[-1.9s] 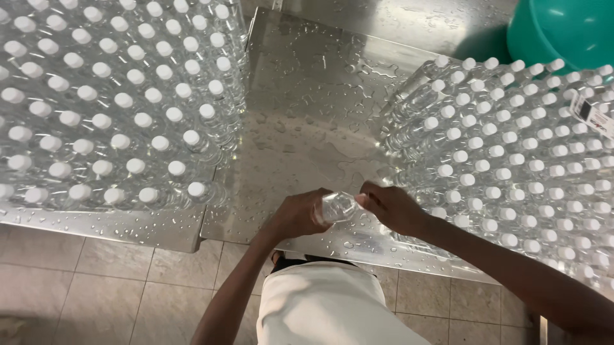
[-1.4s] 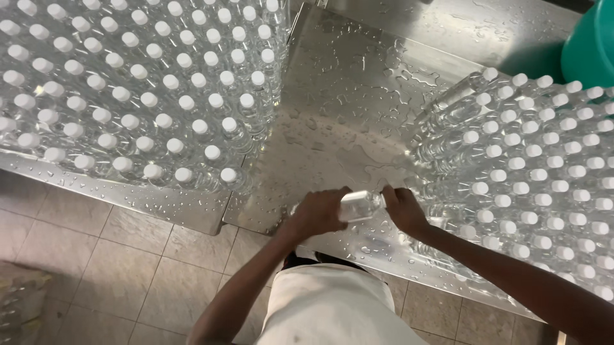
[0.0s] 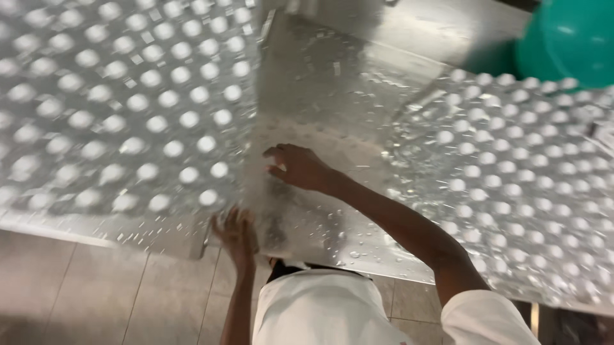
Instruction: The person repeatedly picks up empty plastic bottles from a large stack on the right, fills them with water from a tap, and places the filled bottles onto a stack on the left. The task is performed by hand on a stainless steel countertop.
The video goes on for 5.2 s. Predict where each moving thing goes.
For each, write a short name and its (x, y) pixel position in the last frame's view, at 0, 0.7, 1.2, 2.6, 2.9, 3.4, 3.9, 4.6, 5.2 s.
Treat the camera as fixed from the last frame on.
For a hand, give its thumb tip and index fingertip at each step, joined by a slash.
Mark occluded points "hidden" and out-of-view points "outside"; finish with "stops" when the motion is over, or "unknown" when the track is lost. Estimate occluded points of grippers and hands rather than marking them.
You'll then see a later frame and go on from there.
clear plastic bottle with white cap: hidden (392, 163) (336, 199) (332, 217) (328, 221) (322, 230) (317, 228) (266, 171) (246, 158)
left hand: (242, 219)/(212, 215) (345, 213)/(323, 191) (348, 211)/(336, 187) (341, 244)/(345, 209) (329, 246)/(338, 213) (324, 248)/(339, 225) (325, 243)/(332, 224) (297, 210)/(262, 184) (298, 223)/(281, 195)
right hand: (268, 166)/(266, 153) (408, 162)/(413, 150) (389, 175)/(386, 161) (364, 204)/(362, 195) (362, 213)/(363, 197) (357, 207)/(367, 217) (352, 189)/(364, 215) (259, 162)/(264, 153) (324, 145)/(329, 125)

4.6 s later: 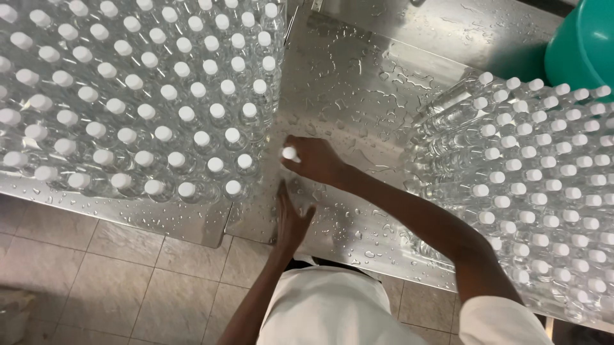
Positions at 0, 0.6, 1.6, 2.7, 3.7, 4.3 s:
clear plastic bottle with white cap: (289, 166) (268, 152) stops
clear plastic bottle with white cap: hidden hidden (385, 186) (346, 209) (355, 228) (328, 214)
left hand: (316, 206)/(283, 179) (316, 219)/(300, 191) (394, 206)/(376, 157) (352, 217)/(358, 194) (359, 248)/(360, 215) (333, 214)/(344, 200)
right hand: (282, 157)/(287, 148) (345, 144)/(351, 124) (399, 190)/(403, 173) (392, 224)/(399, 197) (383, 219)/(389, 225) (361, 200)/(364, 222)

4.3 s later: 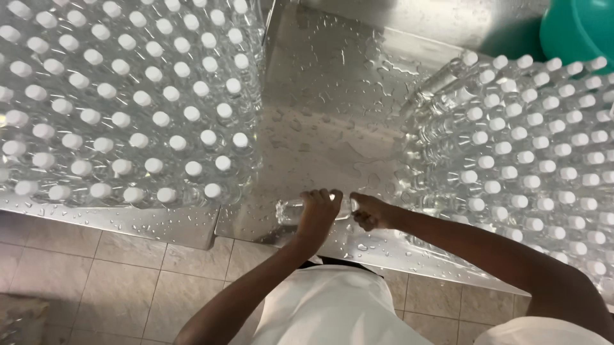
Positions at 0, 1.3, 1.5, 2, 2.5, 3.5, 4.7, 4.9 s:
clear plastic bottle with white cap: (315, 209) (256, 130) stops
clear plastic bottle with white cap: (442, 80) (442, 80) (438, 91) (423, 102) (364, 181) (329, 218) (317, 184) (309, 143)
left hand: (320, 209)/(330, 194) (330, 199)/(318, 182) (334, 212)/(323, 194) (353, 224)/(339, 197) (364, 189)/(352, 160) (337, 232)/(344, 200) (327, 192)/(331, 163) (326, 161)/(297, 128)
right hand: (349, 193)/(353, 214) (338, 138)/(333, 112) (425, 98)/(436, 80) (425, 88)/(427, 74) (374, 189)/(371, 168) (358, 216)/(370, 211) (339, 158)/(342, 164) (305, 122)/(314, 118)

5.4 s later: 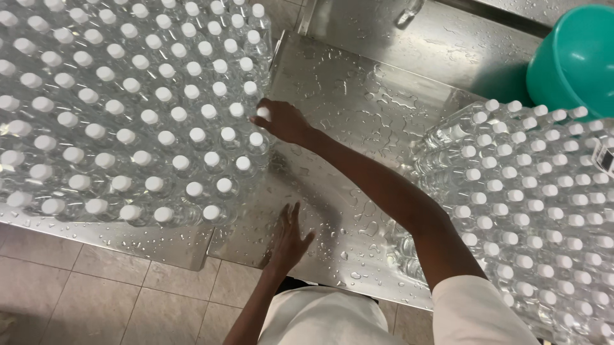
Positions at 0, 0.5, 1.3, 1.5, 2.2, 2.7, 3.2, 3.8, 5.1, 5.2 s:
clear plastic bottle with white cap: (463, 121) (454, 128) (353, 191) (333, 211) (323, 226) (332, 257) (312, 225) (315, 200) (280, 113) (280, 113)
left hand: (315, 233)/(299, 202) (312, 239)/(301, 213) (356, 208)/(343, 165) (333, 224)/(331, 189) (327, 240)/(337, 207) (334, 279)/(349, 247) (318, 242)/(327, 205) (312, 196)/(331, 188) (317, 223)/(313, 196) (325, 223)/(320, 200)
right hand: (253, 117)/(256, 108) (460, 115)/(472, 102) (367, 198)/(369, 176) (364, 213)/(355, 192) (361, 233)/(366, 219) (366, 278)/(366, 242) (352, 207)/(354, 217) (347, 199)/(347, 223) (380, 127)/(385, 128) (403, 142)/(413, 129)

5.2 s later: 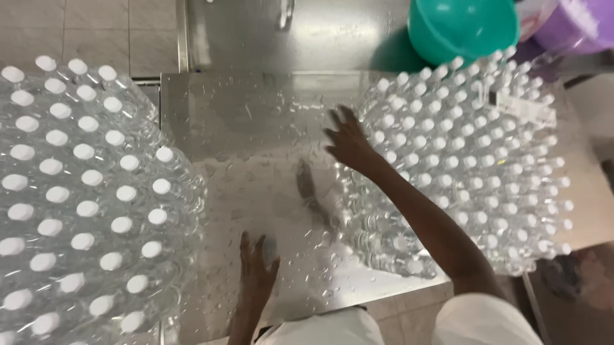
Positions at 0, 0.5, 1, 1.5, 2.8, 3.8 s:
clear plastic bottle with white cap: hidden (342, 164) (291, 225) (269, 235) (300, 260) (292, 280)
left hand: (279, 252)/(265, 231) (311, 247)/(300, 226) (308, 246)/(285, 218) (280, 249)/(266, 235) (309, 285)/(299, 244) (308, 311)/(303, 269)
right hand: (321, 142)/(324, 127) (358, 153)/(357, 141) (310, 205)/(309, 192) (345, 213)/(339, 206) (324, 241)/(333, 236) (319, 263)/(319, 245)

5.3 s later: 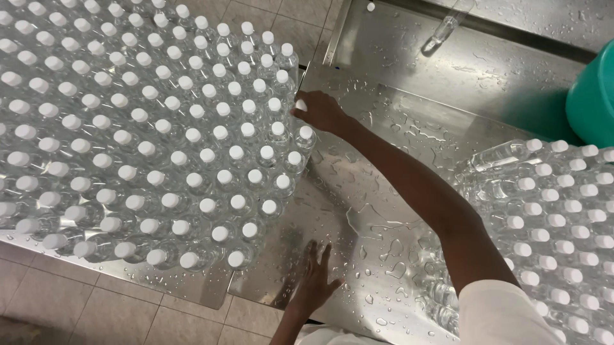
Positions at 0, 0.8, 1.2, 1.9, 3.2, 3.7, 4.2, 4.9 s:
clear plastic bottle with white cap: (499, 155) (496, 158) (455, 181) (364, 275) (348, 236) (349, 150) (306, 105) (310, 106)
left hand: (343, 280)/(329, 243) (344, 287)/(334, 256) (371, 269)/(359, 237) (370, 291)/(378, 252) (356, 243)/(375, 233) (347, 244)/(322, 206) (312, 297)/(298, 266) (329, 286)/(324, 259)
right hand: (291, 110)/(296, 101) (507, 146)/(516, 140) (474, 167)/(480, 158) (403, 288)/(407, 268) (390, 242)/(398, 260) (341, 134)/(347, 122) (294, 89)/(298, 82) (505, 186)/(516, 168)

